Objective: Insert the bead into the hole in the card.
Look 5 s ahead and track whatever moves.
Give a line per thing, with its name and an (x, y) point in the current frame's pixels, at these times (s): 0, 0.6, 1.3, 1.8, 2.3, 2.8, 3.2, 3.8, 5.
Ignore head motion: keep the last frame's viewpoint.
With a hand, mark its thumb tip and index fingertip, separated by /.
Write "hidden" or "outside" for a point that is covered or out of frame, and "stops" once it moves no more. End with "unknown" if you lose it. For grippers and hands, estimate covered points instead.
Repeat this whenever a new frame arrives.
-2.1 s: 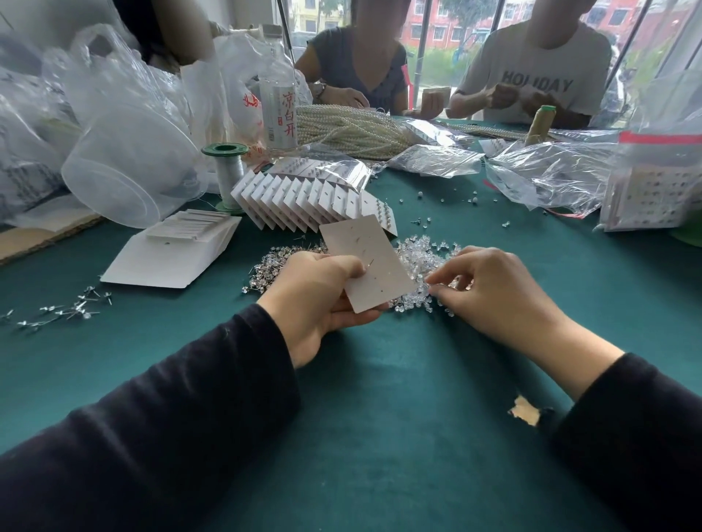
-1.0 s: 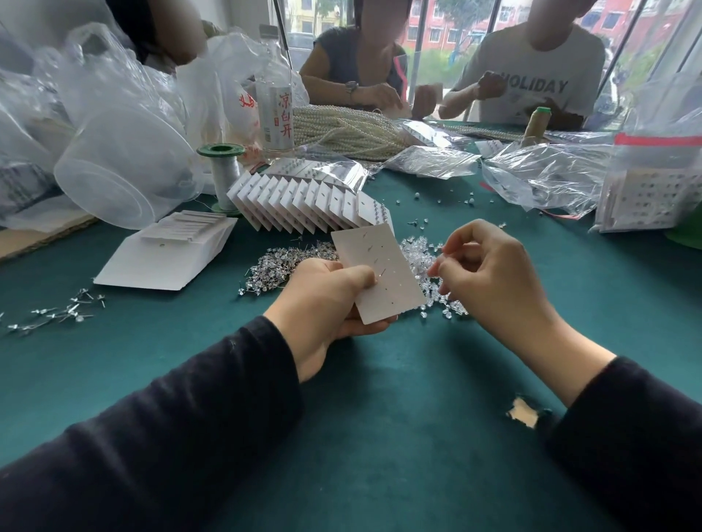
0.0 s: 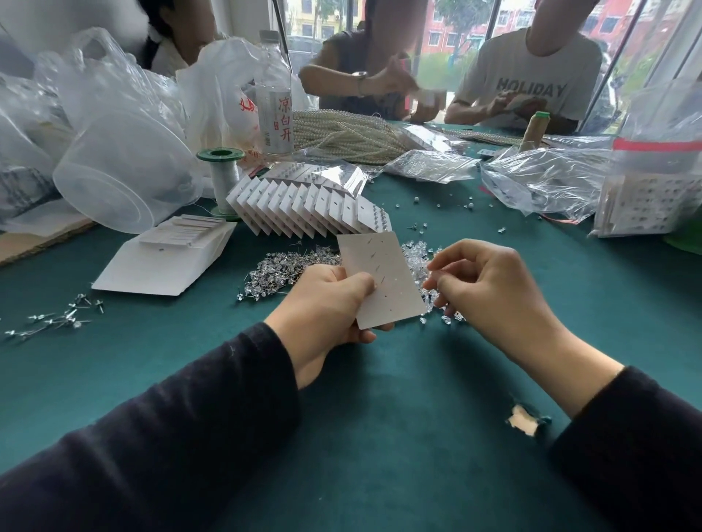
white perforated earring card: (382, 279) (387, 285) (383, 286) (388, 291) (384, 288) (385, 292) (442, 246) (432, 257) (413, 273)
small clear bead: (429, 270) (388, 284) hidden hidden hidden hidden hidden hidden hidden
left hand: (372, 281)/(386, 279) (386, 283)/(401, 292) (382, 285)/(398, 294) (386, 293)/(402, 303) (385, 287)/(403, 297) (382, 288)/(395, 310) (355, 286)/(341, 261) (343, 249)/(323, 266) (418, 265)/(409, 268)
right hand: (438, 275)/(429, 273) (388, 285)/(382, 283) (390, 290)/(385, 290) (389, 301)/(394, 309) (389, 293)/(386, 296) (392, 297)/(388, 302) (440, 244)/(447, 245) (434, 264)/(411, 247) (408, 279)/(378, 263)

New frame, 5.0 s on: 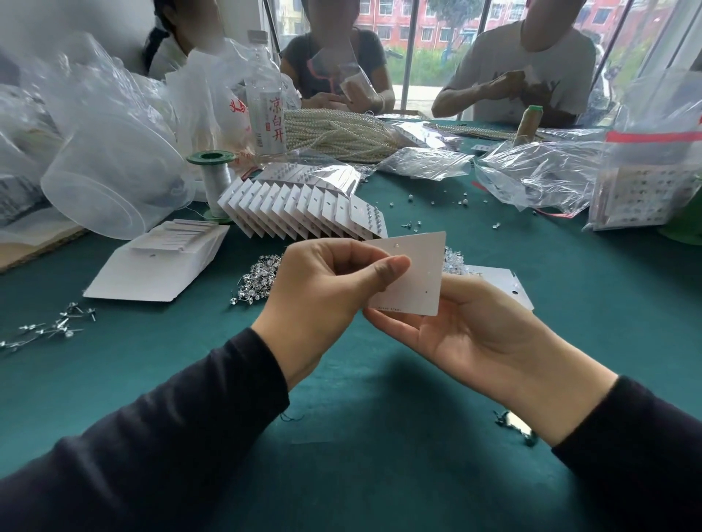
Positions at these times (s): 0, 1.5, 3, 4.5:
white perforated earring card: (405, 273) (380, 262) (379, 269) (377, 275)
left hand: (409, 265)/(401, 268) (390, 271)/(402, 297) (354, 280)/(358, 277) (364, 285)/(378, 287)
right hand: (400, 279)/(370, 264) (388, 276)/(376, 268) (429, 270)/(427, 272) (376, 283)/(372, 284)

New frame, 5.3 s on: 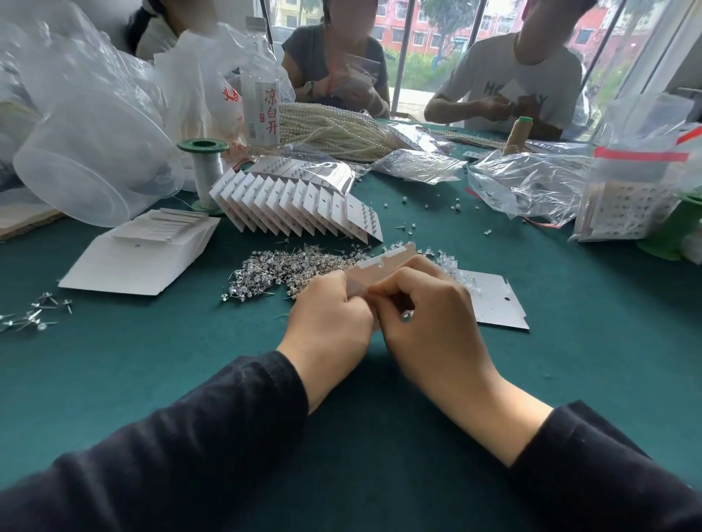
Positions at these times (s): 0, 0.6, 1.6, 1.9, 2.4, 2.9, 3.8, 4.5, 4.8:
white perforated earring card: (380, 277) (377, 276) (372, 275) (376, 275) (410, 250) (445, 237) (413, 267) (388, 273) (388, 278)
left hand: (366, 302)/(379, 298) (355, 297)/(374, 295) (358, 305)/(377, 306) (367, 301)/(374, 302) (394, 234)/(394, 241) (329, 270)/(316, 275) (329, 252)/(323, 261) (388, 249)/(404, 240) (386, 250)/(403, 242)
right hand: (371, 297)/(366, 302) (371, 293)/(371, 295) (370, 292)/(375, 301) (373, 292)/(375, 300) (416, 261)/(412, 264) (454, 237)/(460, 227) (418, 261)/(418, 247) (410, 278)/(389, 263) (404, 278)/(383, 269)

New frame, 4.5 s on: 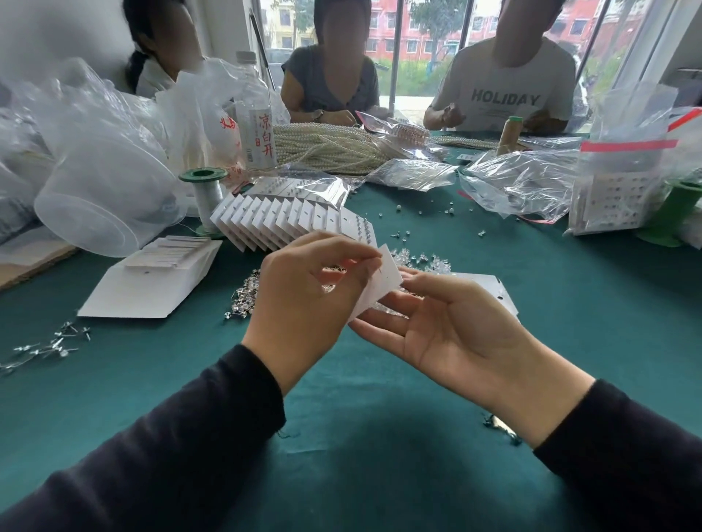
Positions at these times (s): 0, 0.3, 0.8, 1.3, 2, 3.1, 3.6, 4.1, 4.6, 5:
white perforated earring card: (373, 282) (373, 287) (376, 288) (333, 267) (347, 328) (357, 345) (357, 344) (357, 347) (355, 351) (357, 358)
small clear bead: hidden hidden hidden hidden (417, 269) (366, 298) (366, 297) hidden hidden hidden
left hand: (373, 260)/(386, 250) (371, 261)/(385, 252) (380, 267)/(387, 264) (333, 230)/(350, 240) (352, 291)/(349, 297) (366, 302)/(370, 313) (363, 305)/(367, 316) (365, 296)/(370, 316) (364, 296)/(369, 314) (363, 299)/(368, 320)
right hand: (392, 286)/(373, 273) (386, 287)/(367, 279) (386, 285)/(368, 280) (417, 270)/(408, 268) (416, 270)/(412, 272) (369, 299)/(367, 303) (370, 299)/(369, 301) (365, 304)/(364, 307) (370, 307)/(369, 310) (370, 313)/(363, 316)

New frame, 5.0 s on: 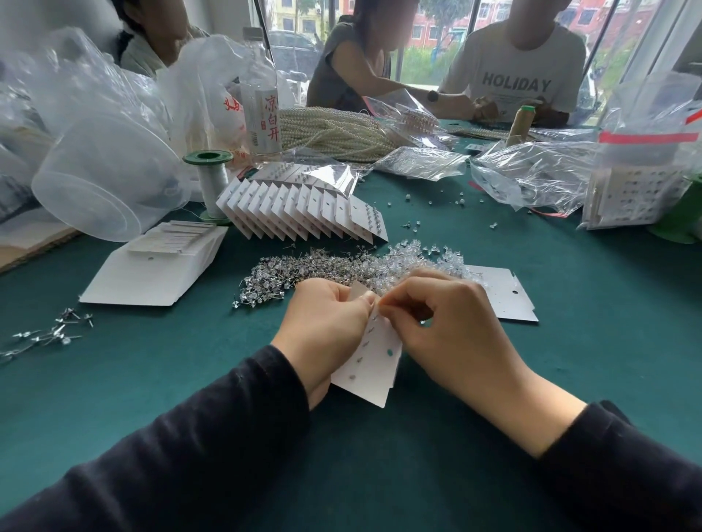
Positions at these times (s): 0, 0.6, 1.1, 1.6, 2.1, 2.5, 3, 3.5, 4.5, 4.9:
white perforated earring card: (370, 351) (373, 348) (373, 354) (371, 345) (443, 296) (457, 288) (450, 298) (403, 286) (414, 276) (386, 224)
left hand: (376, 291)/(382, 313) (378, 292)/(381, 316) (375, 296)/(368, 325) (388, 287)/(395, 313) (246, 269)/(250, 270) (261, 282)/(261, 285) (274, 279)/(265, 288) (321, 241)/(323, 246) (395, 309)/(378, 288) (341, 246)/(344, 251)
right hand: (384, 305)/(377, 308) (387, 300)/(390, 306) (387, 309)/(386, 314) (393, 300)/(394, 309) (426, 273)/(417, 261) (442, 261)/(402, 264) (443, 250)/(417, 250) (415, 277)/(418, 265) (417, 277)/(416, 274) (457, 216)/(445, 238)

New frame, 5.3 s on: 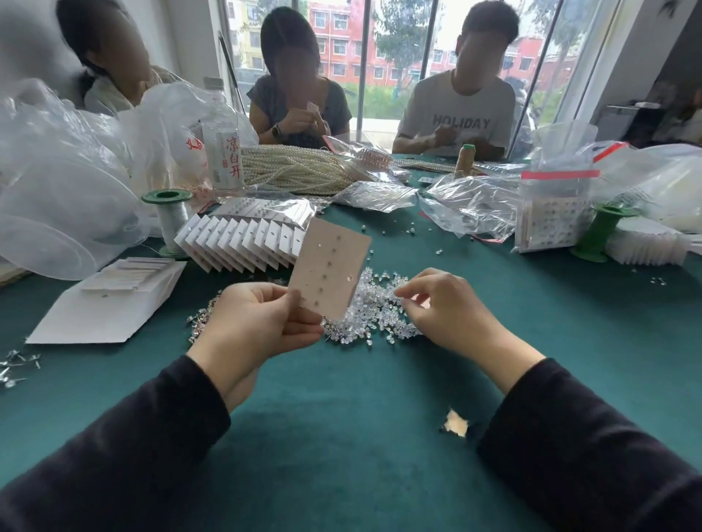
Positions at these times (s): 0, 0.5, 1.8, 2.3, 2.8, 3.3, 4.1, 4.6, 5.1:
white perforated earring card: (329, 269) (329, 280) (344, 286) (344, 287) (350, 295) (345, 289) (348, 292) stops
small clear bead: hidden hidden (352, 299) (328, 318) (337, 328) (333, 327) (334, 333) stops
left hand: (298, 290)/(308, 306) (317, 308)/(322, 312) (332, 306)/(333, 320) (332, 311)/(337, 329) (339, 320)/(346, 336) (332, 311)/(342, 327) (332, 316)/(346, 334) (330, 313)/(338, 336) (332, 315)/(335, 334)
right hand: (402, 295)/(392, 292) (406, 300)/(401, 306) (353, 302)/(347, 299) (334, 317)/(340, 324) (339, 326)/(343, 336) (336, 319)/(337, 322) (335, 322)/(338, 327) (337, 321)/(344, 328) (339, 321)/(343, 331)

